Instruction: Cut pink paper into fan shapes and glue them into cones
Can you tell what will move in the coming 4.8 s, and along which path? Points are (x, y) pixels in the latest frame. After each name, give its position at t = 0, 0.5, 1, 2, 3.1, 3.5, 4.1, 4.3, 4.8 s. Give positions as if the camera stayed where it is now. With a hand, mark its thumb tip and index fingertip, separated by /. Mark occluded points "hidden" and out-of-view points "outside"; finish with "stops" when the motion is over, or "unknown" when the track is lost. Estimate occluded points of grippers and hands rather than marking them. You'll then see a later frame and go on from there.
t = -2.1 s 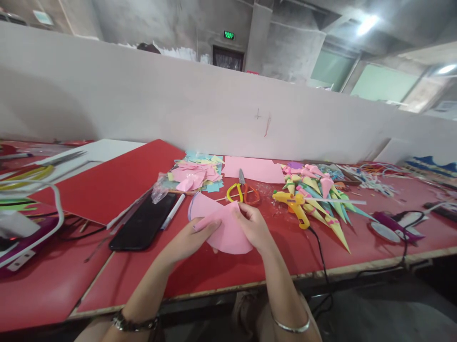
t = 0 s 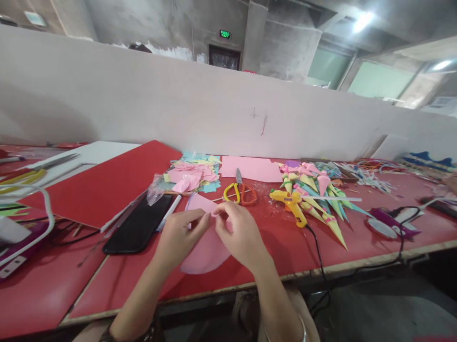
pink paper fan pieces: (207, 252) (213, 243) (210, 227) (222, 237) (211, 236) (209, 242) (219, 209) (220, 207) (211, 229)
left hand: (209, 215)/(202, 233) (210, 213)/(201, 234) (196, 209)/(188, 227) (197, 209)/(198, 214) unknown
right hand: (219, 217)/(211, 217) (224, 213)/(219, 220) (249, 202)/(244, 203) (237, 214)/(237, 224) (233, 212)/(229, 212) (220, 218)/(221, 229) (246, 198)/(243, 205) (237, 205)/(242, 195) (196, 253)/(215, 223)

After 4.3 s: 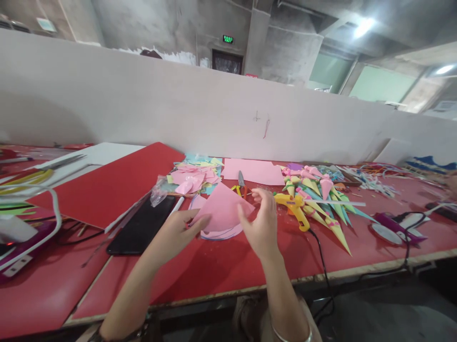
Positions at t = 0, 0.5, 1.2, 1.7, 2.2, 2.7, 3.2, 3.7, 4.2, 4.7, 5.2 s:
pink paper fan pieces: (224, 209) (215, 231) (218, 224) (230, 219) (216, 227) (213, 232) (209, 227) (205, 225) (207, 216) (199, 200) (221, 205)
right hand: (241, 207)/(245, 198) (200, 255)/(218, 225) (210, 235)/(214, 221) (233, 209)/(223, 214) (233, 209)/(225, 217) (234, 207)/(235, 225) (231, 207)/(231, 224) (247, 201)/(250, 220) (258, 197)/(257, 210) (271, 193)/(265, 195) (233, 210)/(231, 202)

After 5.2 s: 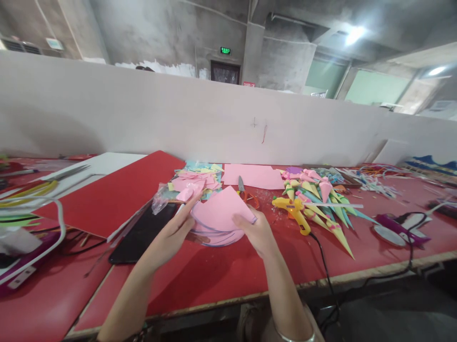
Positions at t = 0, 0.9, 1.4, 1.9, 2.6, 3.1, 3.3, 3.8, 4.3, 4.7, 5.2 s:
pink paper fan pieces: (221, 211) (215, 224) (185, 225) (165, 226) (159, 228) (151, 232) stops
pink paper semicircle with blue outline: (216, 237) (216, 237) (216, 237) (216, 237) (200, 219) (208, 257) (212, 262) (206, 251) (218, 239) (219, 245) (217, 235)
left hand: (198, 216)/(198, 195) (218, 241)/(213, 248) unknown
right hand: (233, 216)/(232, 208) (226, 229)/(224, 204) (224, 229)/(225, 202) (222, 245)/(230, 213) (233, 226)/(222, 224) (230, 245)/(209, 247) (220, 260)/(209, 258) (226, 255)/(226, 259) (234, 222)/(240, 231) (227, 222)/(232, 226) (232, 212)/(226, 225)

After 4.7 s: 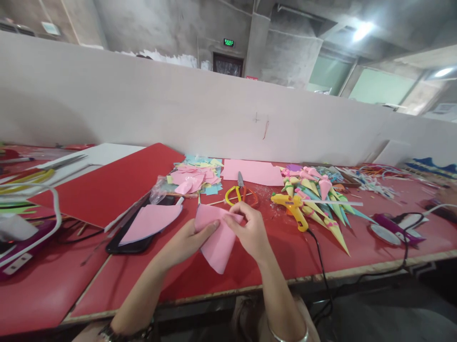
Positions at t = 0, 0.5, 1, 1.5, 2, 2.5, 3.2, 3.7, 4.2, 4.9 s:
pink paper semicircle with blue outline: (216, 237) (215, 227) (222, 246) (213, 251) (203, 236) (208, 239) (215, 243) (214, 246) (210, 240) (230, 211)
left hand: (221, 224)/(221, 232) (213, 216)/(213, 226) (214, 222)/(212, 228) (216, 219)/(202, 236) (193, 210)/(181, 230) (208, 220)/(208, 224) (198, 214)/(199, 219) (213, 222)/(208, 235) unknown
right hand: (225, 216)/(230, 220) (230, 206)/(224, 219) (222, 219)/(237, 237) (223, 221)/(223, 232) (238, 218)/(236, 226) (216, 223)/(216, 232) (228, 223)/(227, 233) (230, 224)/(226, 230) (231, 217)/(228, 218) (253, 201)/(250, 206)

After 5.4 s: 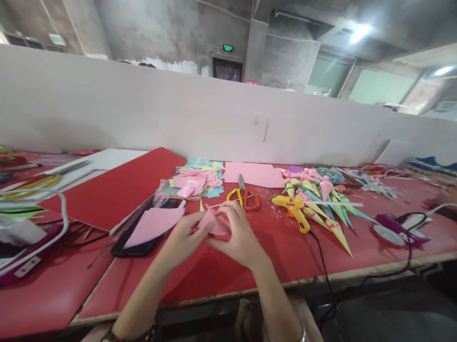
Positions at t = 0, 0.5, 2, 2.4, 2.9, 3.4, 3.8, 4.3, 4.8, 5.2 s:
pink paper fan pieces: (154, 224) (154, 224) (154, 224) (154, 224) (154, 224) (165, 220) (163, 203) (196, 209) (220, 253) (216, 220)
pink paper semicircle with blue outline: (215, 223) (220, 229) (217, 213) (216, 205) (216, 201) (223, 202) (226, 203) (234, 228) (238, 218) (238, 218)
left hand: (214, 220)/(211, 232) (221, 233)/(204, 238) (210, 217)/(207, 225) (207, 212)/(204, 225) (200, 210)/(203, 217) (164, 237)/(164, 219) (159, 210)/(164, 216) (193, 211)/(199, 210) (220, 236)/(216, 238) (214, 223)/(211, 224)
right hand: (209, 239)/(216, 217) (206, 256)/(214, 232) (229, 211)/(229, 218) (233, 209)/(233, 215) (233, 209)/(234, 216) (240, 207)/(241, 214) (242, 207)/(243, 214) (246, 221)/(248, 210) (227, 224)/(218, 223) (228, 225)/(221, 217)

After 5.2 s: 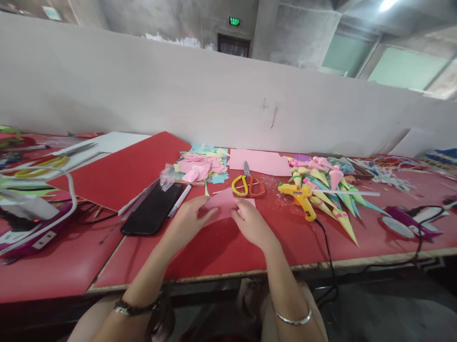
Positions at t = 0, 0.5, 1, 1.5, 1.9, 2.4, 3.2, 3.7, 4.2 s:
pink paper fan pieces: (220, 204) (219, 207) (228, 215) (226, 203) (216, 197) (171, 194) (160, 204) stops
pink paper semicircle with blue outline: (248, 202) (248, 202) (248, 202) (248, 202) (248, 202) (235, 208) (236, 208) (221, 212) (216, 225)
left hand: (217, 207)/(215, 208) (214, 217)/(215, 220) (198, 204)/(217, 190) (204, 195)/(207, 181) (197, 194)/(195, 208) (169, 200)/(179, 197) (212, 210)/(210, 198) (209, 203)/(211, 207) (205, 195)/(198, 212)
right hand: (232, 210)/(224, 202) (232, 211)/(226, 216) (233, 205)/(225, 205) (248, 198)/(235, 193) (241, 200)/(228, 188) (238, 220)/(240, 205) (253, 202)/(247, 201) (233, 202)/(229, 196) (241, 196)/(251, 212)

